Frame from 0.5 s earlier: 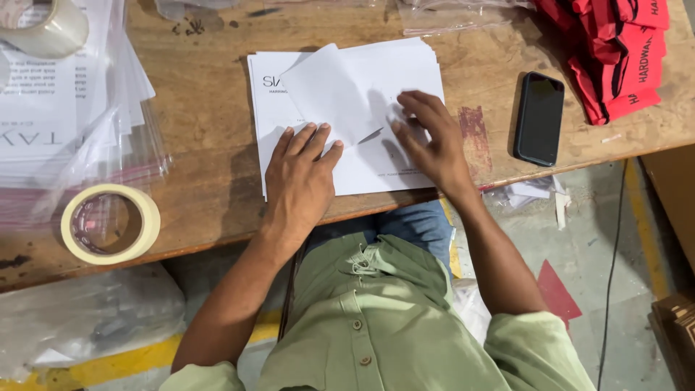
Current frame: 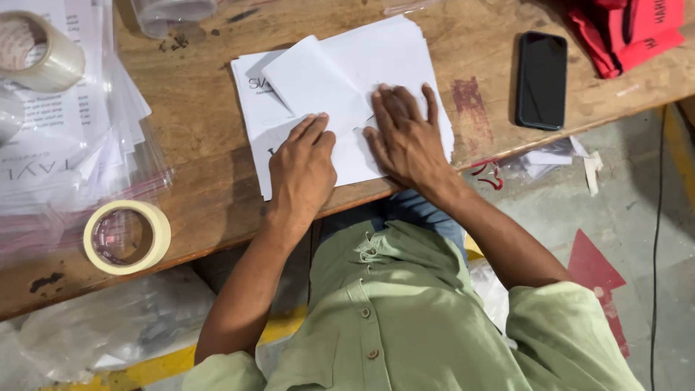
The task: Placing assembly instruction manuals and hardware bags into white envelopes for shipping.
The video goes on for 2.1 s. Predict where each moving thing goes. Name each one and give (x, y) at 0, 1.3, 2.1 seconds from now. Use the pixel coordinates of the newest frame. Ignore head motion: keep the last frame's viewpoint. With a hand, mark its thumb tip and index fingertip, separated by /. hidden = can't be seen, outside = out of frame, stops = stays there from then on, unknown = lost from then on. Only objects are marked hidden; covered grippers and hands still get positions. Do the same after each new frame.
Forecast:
right hand: (370, 131)/(378, 93) (370, 101)/(350, 71) (391, 138)/(386, 115)

